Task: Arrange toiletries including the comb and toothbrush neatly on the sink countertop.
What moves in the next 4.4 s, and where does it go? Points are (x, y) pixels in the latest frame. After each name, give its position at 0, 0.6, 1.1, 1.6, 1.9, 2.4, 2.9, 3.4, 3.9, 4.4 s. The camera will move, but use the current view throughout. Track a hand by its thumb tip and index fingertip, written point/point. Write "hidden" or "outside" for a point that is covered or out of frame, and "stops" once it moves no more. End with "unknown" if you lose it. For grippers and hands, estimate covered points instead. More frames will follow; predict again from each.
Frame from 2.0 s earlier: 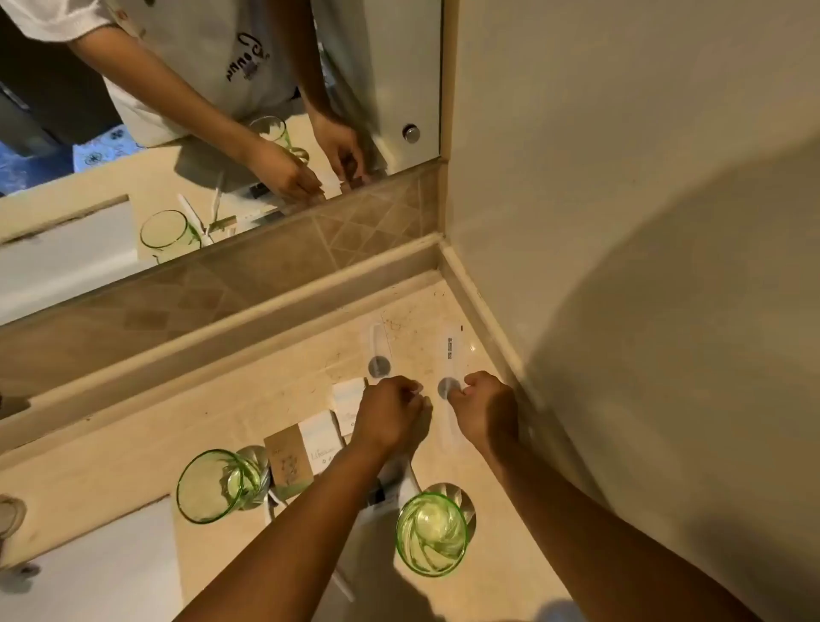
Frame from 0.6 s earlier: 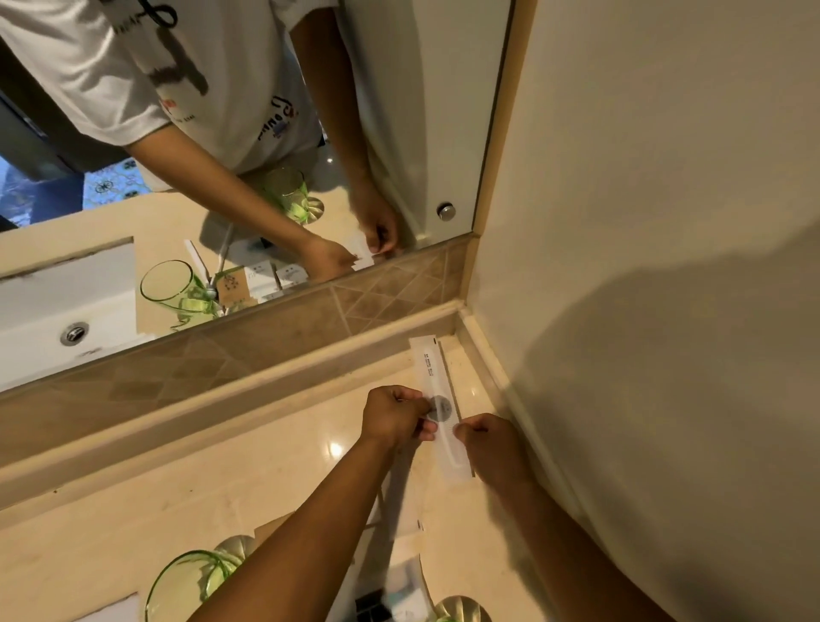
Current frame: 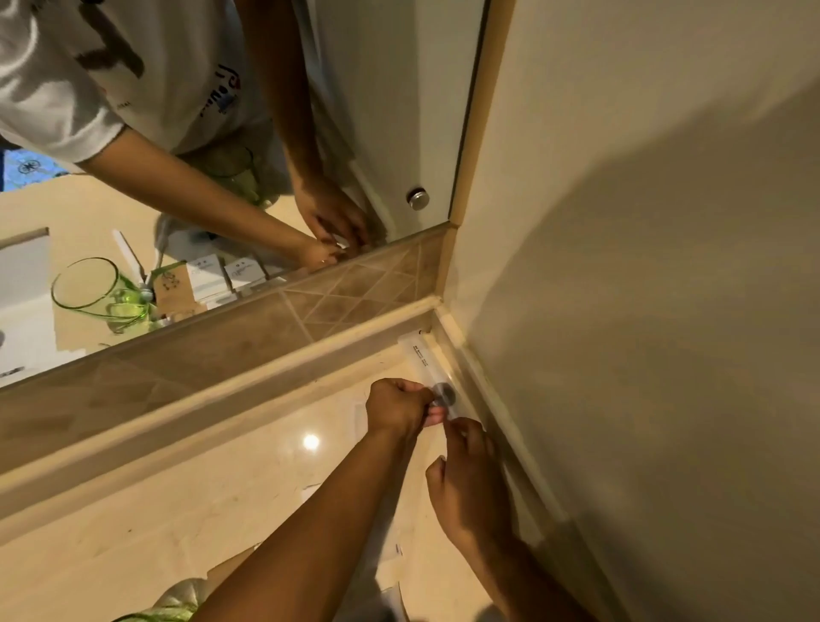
long clear packet with grey dot: (382, 532) (382, 532) (354, 466) (396, 414) (403, 410) (404, 399) (414, 416) stops
small white box: (332, 540) (332, 540) (332, 540) (332, 540) (332, 540) (332, 540) (318, 541) (326, 500) (335, 401) (329, 400)
left hand: (430, 398)/(429, 402) (357, 417)/(359, 409) (361, 448)/(361, 403) (393, 405)/(387, 404) (400, 413)/(398, 383) (396, 403)/(392, 371) (324, 508)/(315, 456) (338, 530)/(317, 451) (356, 428)/(327, 380) (343, 426)/(327, 386)
right hand: (434, 450)/(445, 415) (396, 468)/(402, 445) (367, 484)/(385, 444) (382, 458)/(420, 429) (401, 446)/(417, 416) (408, 435)/(418, 407) (340, 535)/(347, 462) (343, 531)/(331, 452) (352, 427)/(348, 383) (341, 427)/(343, 382)

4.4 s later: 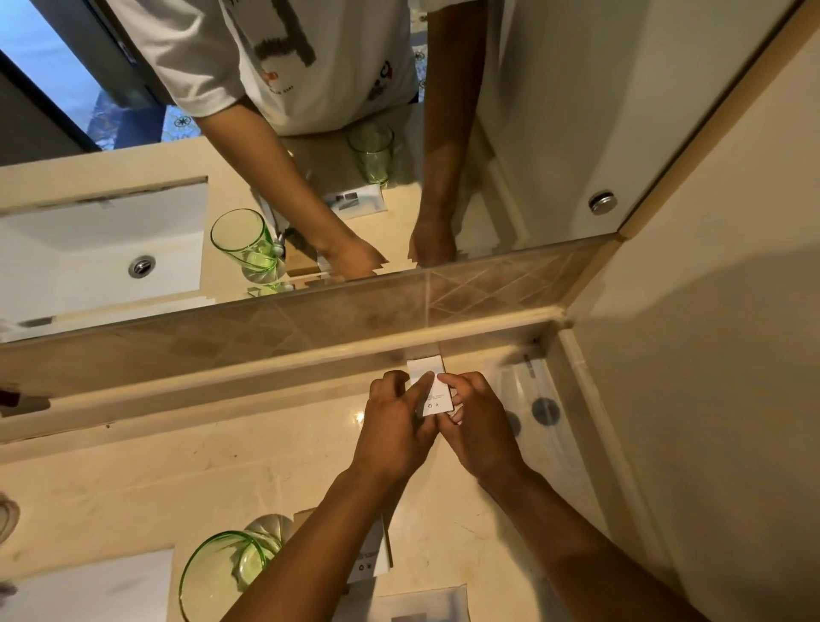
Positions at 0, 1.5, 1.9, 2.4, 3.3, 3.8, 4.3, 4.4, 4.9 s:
long clear packet with grey dot: (514, 422) (497, 414) stops
small white box: (372, 551) (372, 551) (372, 551) (372, 551) (376, 519) (380, 405) (376, 400) stops
left hand: (437, 415)/(428, 372) (506, 477)/(498, 450) (506, 487)/(498, 446) (463, 496)/(461, 473) (368, 545)/(372, 476) (378, 439)/(379, 383) (383, 436)/(377, 390) (380, 431)/(377, 391) (385, 424)/(376, 388)
right hand: (433, 415)/(442, 372) (492, 459)/(514, 431) (498, 449)/(519, 428) (482, 465)/(489, 442) (385, 545)/(372, 463) (418, 421)/(426, 384) (428, 403)/(435, 372) stops

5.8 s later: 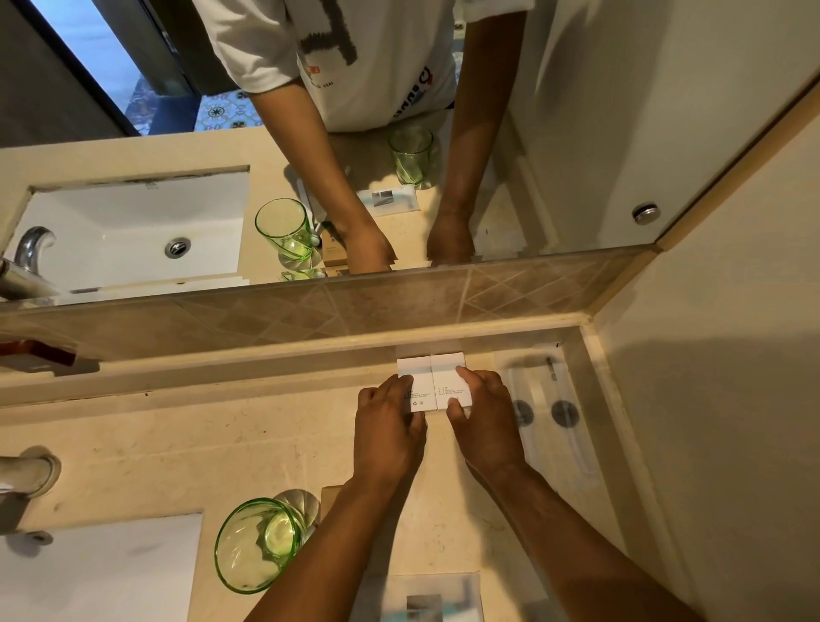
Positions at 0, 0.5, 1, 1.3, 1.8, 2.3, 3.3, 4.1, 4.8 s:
small brown cardboard box: (331, 500) (331, 500) (345, 515) (346, 518) (389, 506) (444, 409) (452, 381) stops
razor in frosted packet: (425, 604) (425, 604) (425, 604) (425, 604) (425, 604) (425, 604) (425, 604) (438, 604) (444, 582)
left hand: (416, 410)/(413, 376) (419, 415)/(413, 374) (376, 575)/(382, 557) (344, 598)/(335, 557) (376, 575)/(368, 536) (429, 437)/(429, 422) (442, 402)/(452, 397) outside/(426, 582) outside/(426, 588)
right hand: (450, 397)/(462, 366) (448, 412)/(458, 369) (372, 536)/(370, 469) (350, 572)/(340, 480) (392, 567)/(385, 465) (448, 461)/(460, 382) (462, 418)/(464, 371) (455, 604)/(449, 563) (475, 561)/(457, 554)

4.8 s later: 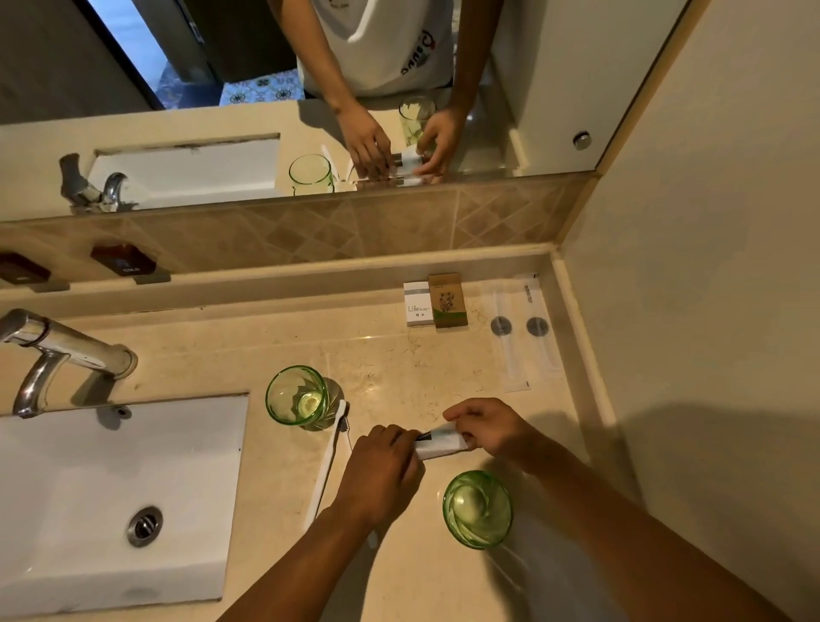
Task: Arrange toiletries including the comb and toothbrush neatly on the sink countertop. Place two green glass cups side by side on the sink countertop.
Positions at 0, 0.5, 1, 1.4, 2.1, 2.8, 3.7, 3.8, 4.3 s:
razor in frosted packet: (436, 442) (430, 410) (406, 401) (393, 342) (393, 327) (393, 324) (390, 316) stops
left hand: (419, 453)/(421, 437) (410, 407)/(427, 406) (393, 392)/(390, 396) (375, 330)/(369, 326) (379, 321)/(377, 320) (378, 321)/(377, 320) (329, 302)/(336, 302) (281, 325)/(290, 325) (270, 408)/(280, 389)
right hand: (459, 420)/(446, 418) (445, 390)/(437, 381) (403, 382)/(402, 393) (397, 343)/(392, 343) (396, 318)/(401, 304) (389, 337)/(394, 320) (387, 341)/(378, 338) (371, 357)/(360, 352) (312, 405)/(305, 389)

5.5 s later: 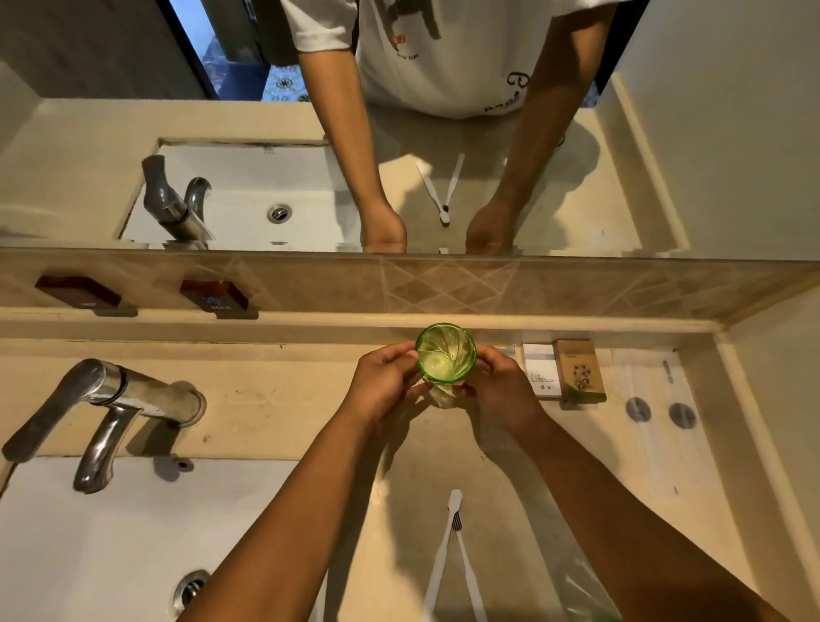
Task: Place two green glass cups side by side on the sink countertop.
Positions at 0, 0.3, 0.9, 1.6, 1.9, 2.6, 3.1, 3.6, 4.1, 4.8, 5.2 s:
green glass cup: outside outside outside outside outside outside (357, 491) (359, 382) (360, 353) stops
left hand: (416, 358)/(425, 347) (414, 357)/(425, 347) (414, 359)/(422, 353) outside outside outside (330, 542)/(323, 492) (337, 414)/(341, 369) (339, 378)/(349, 345) (346, 378)/(352, 345) (344, 485)/(355, 473)
right hand: (459, 371)/(453, 353) (461, 372)/(455, 352) (462, 377)/(461, 353) outside outside outside/(602, 608) (371, 546)/(378, 473) (357, 424)/(366, 380) (357, 386)/(379, 346) (356, 387)/(374, 351) (433, 487)/(426, 488)

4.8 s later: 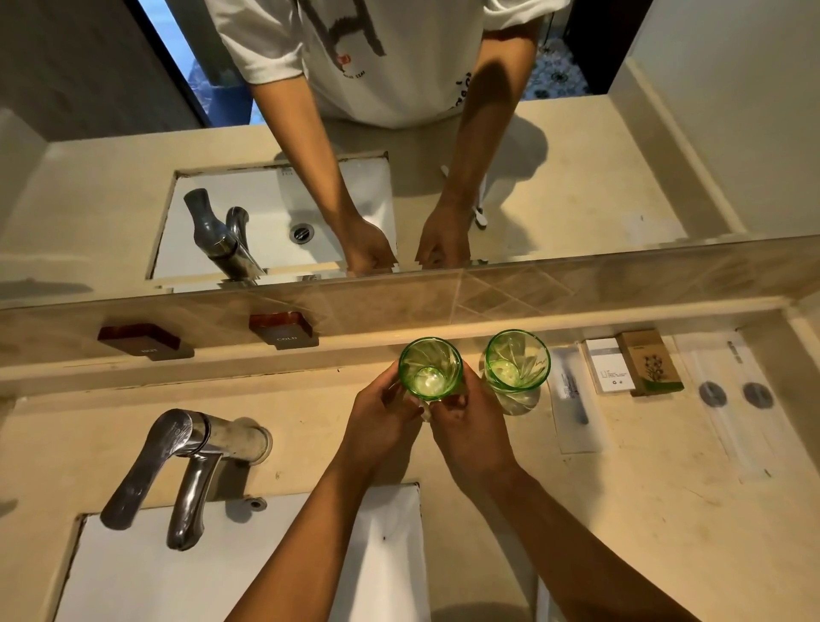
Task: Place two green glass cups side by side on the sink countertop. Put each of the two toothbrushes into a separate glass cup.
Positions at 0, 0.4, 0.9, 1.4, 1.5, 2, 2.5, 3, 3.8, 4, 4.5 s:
white toothbrush with dark bristles: (543, 597) (543, 597) (543, 594) (530, 607) (530, 609) (536, 598) (548, 472) (545, 329) (533, 341) (535, 345) (525, 339)
left hand: (424, 398)/(426, 362) (437, 508)/(445, 495) outside outside outside outside (542, 526)/(549, 504) (540, 356)/(556, 349) (532, 342)/(539, 343) (532, 345)/(537, 343) (525, 338)/(525, 343)
right hand: (430, 404)/(440, 365) (530, 500)/(526, 502) (525, 617)/outside outside outside (547, 618)/outside (565, 466)/(555, 472) (558, 329)/(556, 318) (546, 337)/(545, 339) (551, 340)/(549, 343) (541, 331)/(533, 328)

